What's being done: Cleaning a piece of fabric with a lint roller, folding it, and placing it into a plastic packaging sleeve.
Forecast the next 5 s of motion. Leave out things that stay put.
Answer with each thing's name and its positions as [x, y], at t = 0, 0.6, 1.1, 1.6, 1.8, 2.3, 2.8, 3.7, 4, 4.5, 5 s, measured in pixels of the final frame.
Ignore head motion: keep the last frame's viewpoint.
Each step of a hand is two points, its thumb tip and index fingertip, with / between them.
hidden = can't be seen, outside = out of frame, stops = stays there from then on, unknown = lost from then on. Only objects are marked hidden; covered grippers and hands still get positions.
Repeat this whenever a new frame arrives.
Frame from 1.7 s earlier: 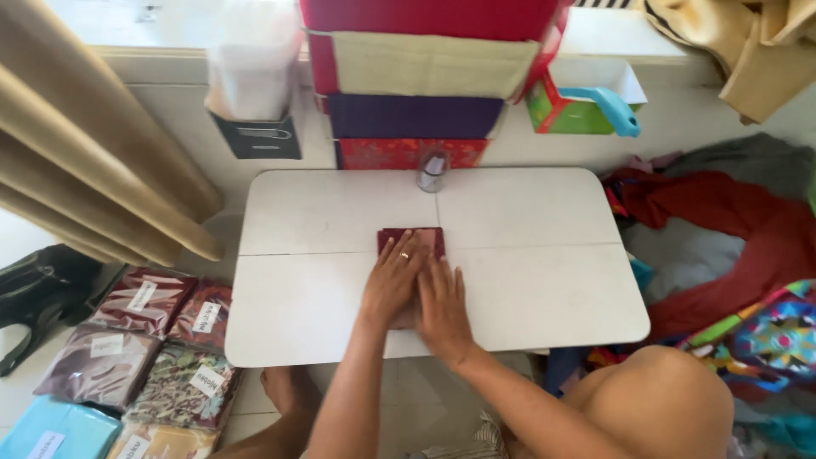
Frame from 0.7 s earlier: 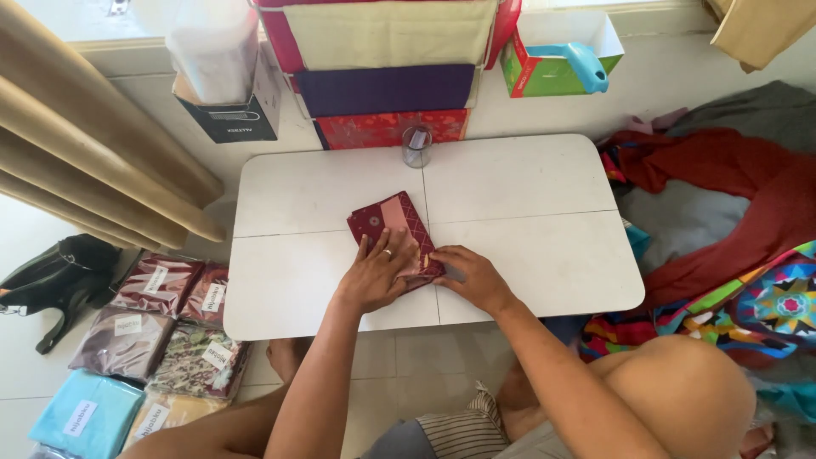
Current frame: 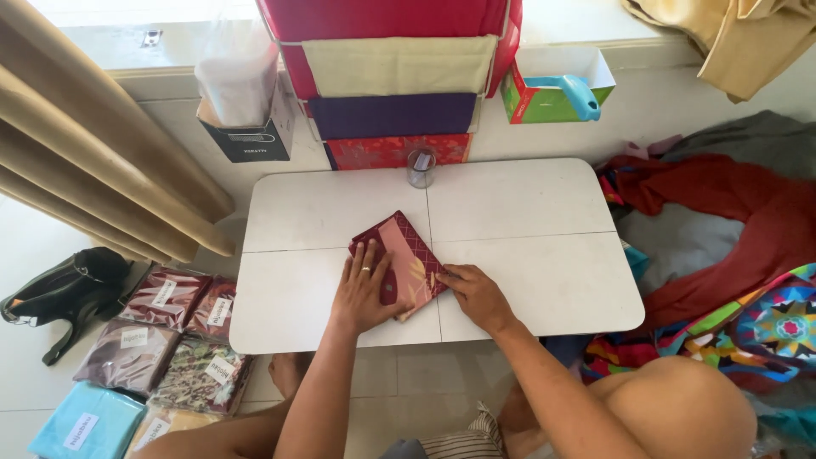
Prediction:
folded maroon patterned fabric: [399, 265] [432, 269] [432, 269] [432, 269] [432, 269] [432, 269] [432, 269] [430, 266] [439, 262] [452, 274] [452, 274]
blue lint roller: [567, 91] [567, 91] [463, 213] [428, 227] [440, 240] [422, 224] [440, 238] [473, 257] [493, 214] [459, 229] [466, 237]
left hand: [412, 307]/[390, 254] [451, 305]/[411, 255] [440, 304]/[404, 254] [440, 305]/[398, 255] [440, 306]/[398, 256] [439, 305]/[399, 255] [439, 303]/[399, 255] [421, 312]/[428, 271] [466, 302]/[439, 268] [456, 303]/[424, 258] [457, 306]/[423, 259]
right hand: [455, 287]/[435, 278] [540, 93]/[588, 53] [494, 221]/[486, 199] [452, 242]/[440, 227] [460, 243]/[449, 232] [450, 239]/[437, 222] [467, 247]/[452, 236] [501, 256]/[483, 245] [513, 226]/[500, 211] [479, 248]/[469, 232] [485, 244]/[477, 233]

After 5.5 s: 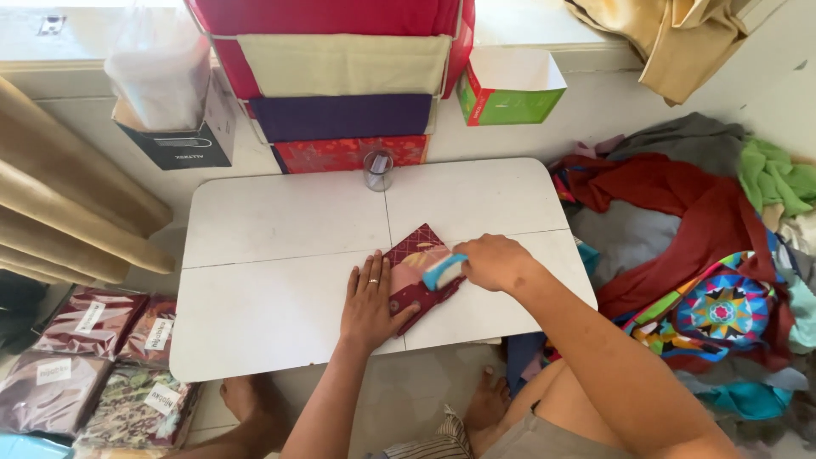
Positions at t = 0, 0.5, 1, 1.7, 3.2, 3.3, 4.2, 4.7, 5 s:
folded maroon patterned fabric: [416, 275] [412, 276] [427, 271] [427, 276] [427, 276] [427, 276] [427, 276] [431, 275] [438, 272]
blue lint roller: [446, 269] [454, 264] [463, 224] [436, 266] [442, 284] [432, 306] [455, 297] [544, 57] [530, 75]
left hand: [422, 308]/[386, 263] [423, 323]/[416, 275] [462, 303]/[424, 275] [429, 308]/[400, 260] [403, 299]/[404, 262] [410, 318]/[408, 265] [415, 320]/[407, 264] [399, 263]/[379, 228] [405, 277]/[392, 257]
right hand: [465, 264]/[455, 254] [479, 264]/[469, 251] [484, 239]/[474, 223] [453, 258]/[452, 252] [466, 288]/[450, 278] [470, 303]/[447, 298] [498, 287]/[467, 292] [550, 136]/[549, 77] [538, 104]/[549, 55]

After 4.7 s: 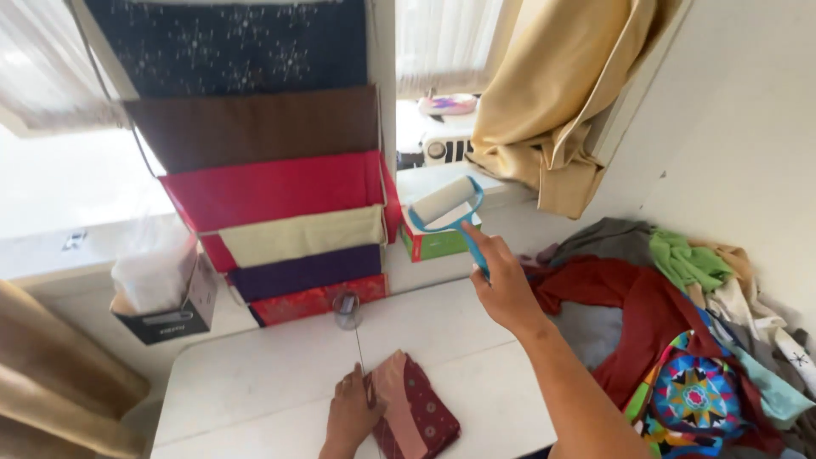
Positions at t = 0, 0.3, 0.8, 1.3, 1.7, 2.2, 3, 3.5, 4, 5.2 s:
folded maroon patterned fabric: [412, 408] [417, 404] [407, 416] [372, 370] [381, 413] [378, 409] stops
blue lint roller: [453, 214] [452, 224] [456, 237] [456, 237] [456, 237] [448, 217] [385, 366] [383, 375] [398, 393] [426, 357]
left hand: [380, 400]/[357, 367] [386, 415]/[372, 395] [387, 409]/[391, 397] [389, 424]/[379, 415] [384, 428]/[367, 394] [386, 433]/[358, 393] [369, 440]/[353, 402] [368, 442]/[349, 397] [369, 442]/[352, 400] [413, 427]/[379, 405]
right hand: [474, 267]/[460, 227] [463, 243]/[462, 209] [407, 402]/[380, 346] [419, 406]/[414, 389] [449, 256]/[462, 238] [466, 235]/[473, 218] [408, 378]/[401, 360] [398, 369]/[391, 359] [417, 385]/[407, 374] [453, 364]/[443, 349]

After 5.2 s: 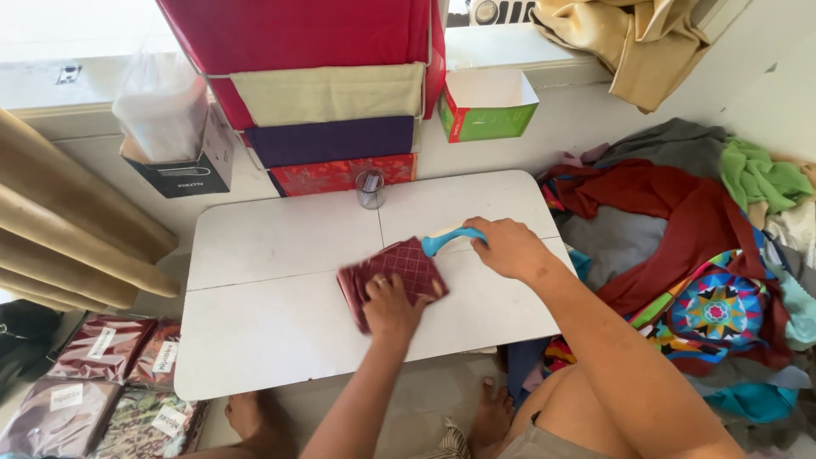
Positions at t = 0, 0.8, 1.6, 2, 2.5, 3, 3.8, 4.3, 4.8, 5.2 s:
blue lint roller: [450, 237] [420, 272] [426, 264] [450, 239] [430, 280] [412, 275] [435, 294] [506, 77] [497, 114] [497, 114]
left hand: [425, 301]/[394, 279] [420, 313]/[380, 265] [419, 314]/[382, 264] [416, 309]/[390, 273] [411, 309]/[380, 267] [415, 319]/[374, 267] [413, 335]/[375, 269] [401, 314]/[375, 270] [259, 196]/[256, 182] [188, 125]/[182, 106]
right hand: [477, 247]/[468, 233] [435, 260]/[432, 255] [451, 267]/[439, 254] [472, 248]/[464, 235] [450, 278]/[443, 267] [427, 263]/[426, 257] [458, 287]/[447, 275] [522, 106]/[531, 77] [436, 147]/[439, 102] [374, 301]/[358, 286]

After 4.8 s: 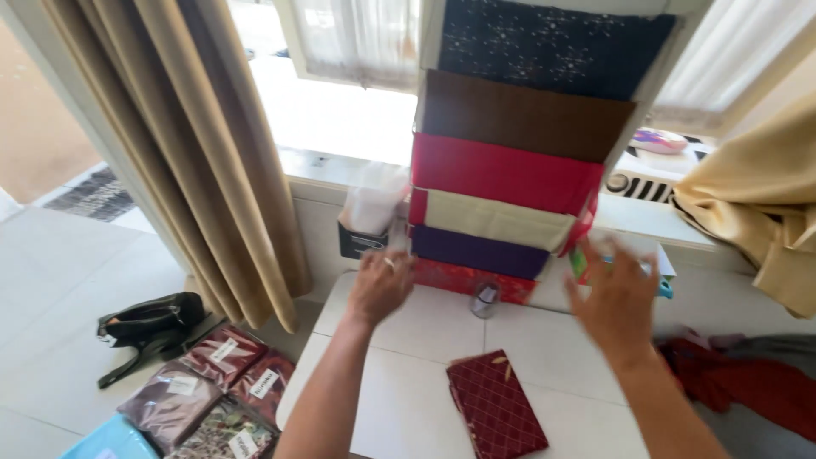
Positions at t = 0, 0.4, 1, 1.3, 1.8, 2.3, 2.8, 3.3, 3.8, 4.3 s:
clear plastic sleeve: hidden hidden [382, 187] [411, 191] [562, 360] [497, 387] [454, 337] [451, 332] [475, 326] [413, 352]
left hand: [409, 273]/[410, 262] [384, 209]/[385, 196] [387, 196]/[385, 192] [447, 207]/[447, 201] [505, 289]/[512, 301] [429, 290]/[432, 292] [393, 290]/[396, 294] [395, 301]/[401, 305] [452, 356]/[461, 285] [399, 294]/[408, 294]
right hand: [571, 280]/[585, 246] [467, 401]/[455, 380] [469, 386]/[456, 365] [449, 339]/[476, 273] [522, 301]/[456, 326] [609, 350]/[504, 334] [546, 338]/[473, 329] [501, 350]/[500, 328] [506, 360]/[502, 326] [495, 375]/[511, 321]

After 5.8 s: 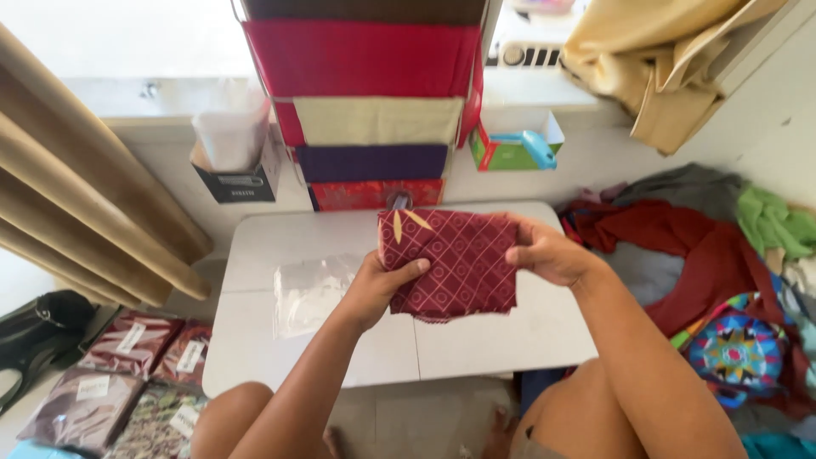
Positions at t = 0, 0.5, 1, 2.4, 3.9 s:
folded maroon patterned fabric: [449, 263] [438, 265] [429, 278] [415, 261] [459, 313]
clear plastic sleeve: [321, 295] [321, 295] [321, 295] [321, 295] [346, 300]
left hand: [435, 265]/[435, 251] [396, 262]/[393, 248] [387, 282]/[386, 253] [375, 256]/[369, 250] [384, 304]/[386, 302]
right hand: [499, 259]/[481, 219] [466, 250]/[458, 234] [467, 270]/[456, 247] [455, 260]/[459, 252] [455, 315]/[447, 295]

